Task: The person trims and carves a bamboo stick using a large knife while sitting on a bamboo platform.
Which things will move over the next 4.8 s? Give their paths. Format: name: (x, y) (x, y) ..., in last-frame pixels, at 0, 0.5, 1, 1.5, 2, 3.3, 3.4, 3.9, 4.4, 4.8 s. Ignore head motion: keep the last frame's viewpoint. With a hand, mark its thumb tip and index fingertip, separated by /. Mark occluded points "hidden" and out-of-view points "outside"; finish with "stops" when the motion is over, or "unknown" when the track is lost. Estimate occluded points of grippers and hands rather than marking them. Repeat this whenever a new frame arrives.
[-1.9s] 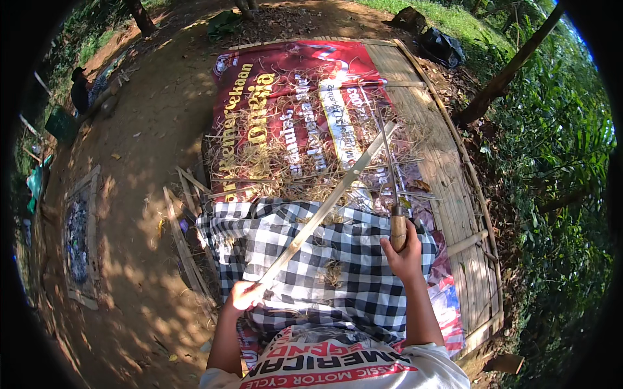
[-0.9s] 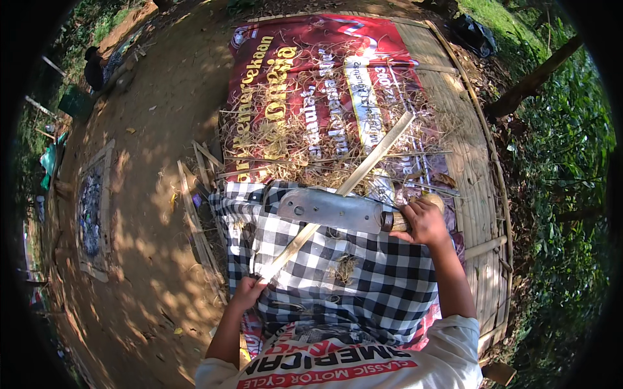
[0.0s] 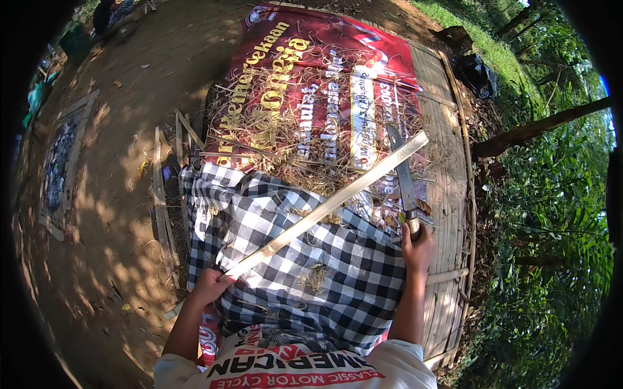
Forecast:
large knife with wooden handle: (406, 188) (425, 184) (311, 213) (342, 205) (296, 224) (400, 181) (419, 181) (323, 199) (314, 211) (343, 199)
long flat bamboo stick: (313, 217) (312, 216) (298, 220) (298, 224) (289, 222) (297, 207) (298, 207) (295, 211) (293, 223) (297, 221)
left hand: (234, 279)/(222, 290) (231, 281)/(224, 288) (231, 278)/(223, 281) (234, 279)/(227, 281) (231, 276)/(223, 278) (226, 275)/(223, 275) (225, 275)/(224, 274) (225, 277)/(222, 275) (227, 279)/(222, 281) (227, 280)/(224, 281)
right hand: (406, 224)/(417, 225) (402, 242)/(403, 243) (348, 249)/(371, 237) (374, 239)/(398, 226) (337, 250)/(362, 233) (393, 215)/(390, 227) (403, 218)/(396, 229) (353, 256)/(370, 246) (349, 245)/(372, 233) (370, 231)/(391, 219)

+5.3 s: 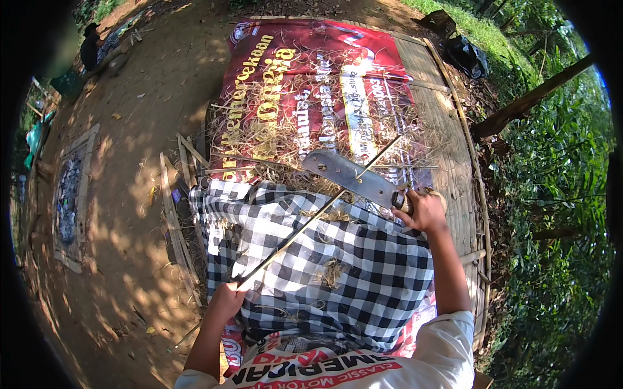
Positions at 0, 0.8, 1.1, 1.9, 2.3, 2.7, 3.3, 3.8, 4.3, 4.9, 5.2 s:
large knife with wooden handle: (362, 183) (463, 183) (432, 176) (301, 216) (299, 213) (305, 211) (315, 206) (347, 177) (375, 163) (482, 191) (469, 214)
long flat bamboo stick: (307, 224) (303, 215) (295, 211) (294, 216) (290, 216) (291, 213) (295, 218) (298, 216) (302, 217) (296, 209) (297, 211)
left hand: (246, 288)/(242, 289) (245, 294)/(240, 303) (237, 290)/(234, 302) (243, 297)/(233, 299) (237, 290)/(233, 297) (237, 290)/(233, 301) (241, 292)/(236, 302) (240, 292)/(236, 301) (240, 289)/(235, 298) (237, 292)/(232, 305) (232, 281)/(224, 299)
right hand: (393, 211)/(409, 195) (462, 208)/(473, 216) (433, 212)/(438, 221) (333, 255)/(355, 244) (333, 242)/(352, 229) (341, 234)/(359, 218) (353, 228)/(375, 211) (380, 203)/(400, 193) (399, 191)/(418, 184) (476, 216)/(482, 225) (457, 246)/(459, 249)

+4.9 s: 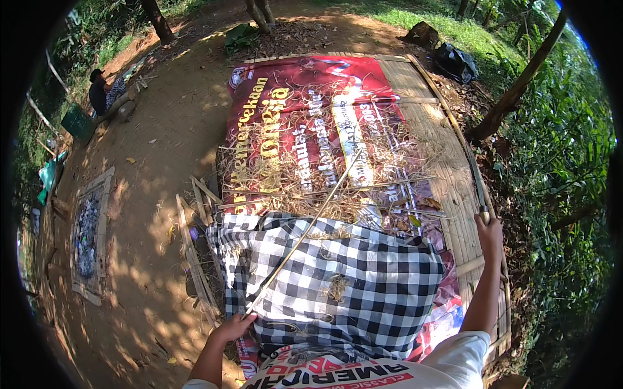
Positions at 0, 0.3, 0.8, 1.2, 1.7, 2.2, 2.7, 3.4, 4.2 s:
large knife with wooden handle: (479, 190) (468, 214) (352, 231) (293, 252) (300, 250) (312, 254) (325, 248) (443, 197) (300, 247)
long flat bamboo stick: (304, 235) (303, 236) (307, 241) (304, 248) (312, 249) (310, 255) (306, 256) (304, 245) (310, 252)
left hand: (253, 315)/(249, 328) (247, 303)/(240, 320) (257, 295)/(248, 309) (268, 297)/(257, 305) (276, 296)/(275, 300) (278, 299)/(272, 305) (276, 298)/(272, 303) (269, 300)/(262, 306) (265, 307)/(262, 305)
right hand: (476, 215)/(485, 223) (461, 248)/(465, 251) (375, 285)/(385, 274) (326, 298)/(335, 282) (331, 288)/(343, 269) (350, 275)/(361, 255) (364, 267)/(374, 246) (443, 234)/(448, 225) (335, 280)/(350, 259)

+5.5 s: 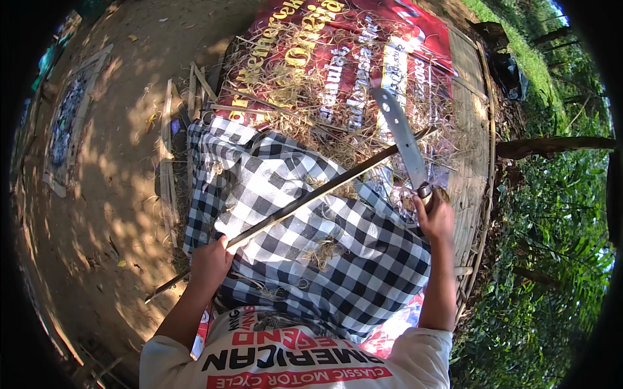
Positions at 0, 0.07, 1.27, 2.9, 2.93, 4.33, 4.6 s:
large knife with wooden handle: (408, 149) (431, 148) (313, 169) (431, 176) (422, 175) (463, 185) (440, 191)
long flat bamboo stick: (302, 201) (304, 200) (320, 185) (321, 191) (320, 192) (327, 204) (323, 206)
left hand: (234, 248)/(228, 240) (233, 248)/(228, 240) (234, 245)/(227, 244) (229, 246)/(222, 232) (229, 246)/(222, 231) (228, 233)/(222, 221) (227, 235)/(222, 225)
right hand: (403, 203)/(419, 203) (429, 195)/(440, 201) (353, 216)/(373, 199) (416, 259)/(417, 240) (411, 258)/(411, 240) (422, 243)/(426, 240) (414, 250)/(417, 246)

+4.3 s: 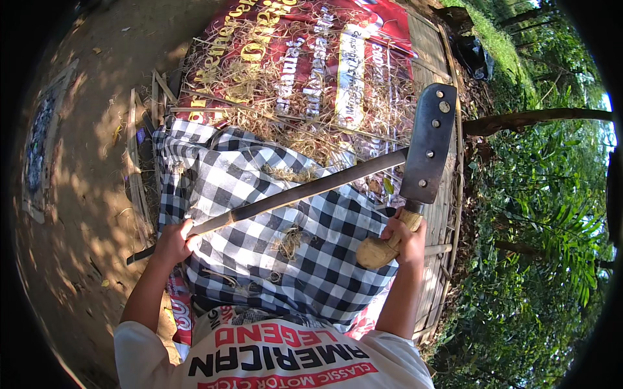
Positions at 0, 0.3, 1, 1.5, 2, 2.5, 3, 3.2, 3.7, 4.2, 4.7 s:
large knife with wooden handle: (426, 160) (403, 168) (397, 171) (384, 154) (388, 159) (318, 179) (286, 188) (347, 156) (309, 180) (333, 165) (278, 196)
long flat bamboo stick: (290, 195) (287, 197) (282, 196) (281, 193) (281, 187) (281, 193) (278, 193) (275, 192) (261, 197) (266, 196) (263, 200)
left hand: (196, 235)/(189, 223) (196, 237)/(189, 227) (195, 240)/(187, 224) (197, 239)/(189, 224) (197, 240)/(191, 226) (197, 237)/(190, 228) (204, 237)/(195, 231) (205, 238)/(197, 232) (207, 240)/(198, 234) stops
right hand: (390, 223)/(394, 220) (383, 231)/(386, 226) (372, 231)/(376, 226) (368, 226)/(370, 220) (364, 224)/(368, 219) (338, 247)/(340, 237) (307, 250)/(310, 242) (328, 223)/(336, 225) (305, 247)/(312, 244) (311, 237)/(316, 236) (293, 262)/(297, 256)

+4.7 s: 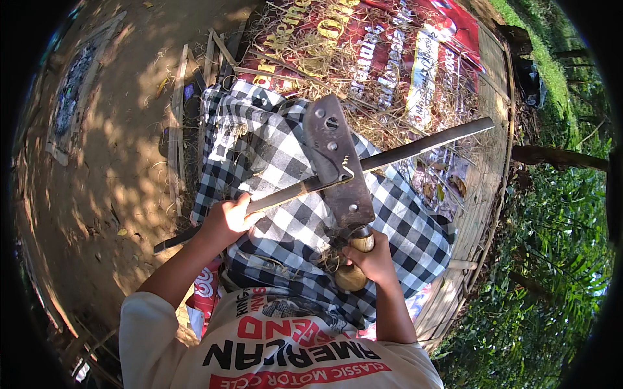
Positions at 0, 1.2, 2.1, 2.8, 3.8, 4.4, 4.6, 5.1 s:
large knife with wooden handle: (343, 179) (452, 176) (443, 157) (390, 161) (312, 191) (446, 167) (478, 165) (475, 170)
long flat bamboo stick: (324, 179) (343, 169) (341, 170) (333, 171) (333, 175) (330, 186) stops
left hand: (259, 212)/(246, 203) (253, 207)/(242, 200) (251, 208)/(239, 200) (251, 208)/(239, 202) (255, 207)/(243, 203) (246, 210)/(240, 207) stops
right hand: (344, 249)/(349, 244) (408, 223)/(414, 224) (408, 218)/(413, 217) (387, 228)/(390, 225) (336, 254)/(337, 245) (414, 226)/(420, 228) (444, 218)/(446, 220) (446, 228)/(447, 227)

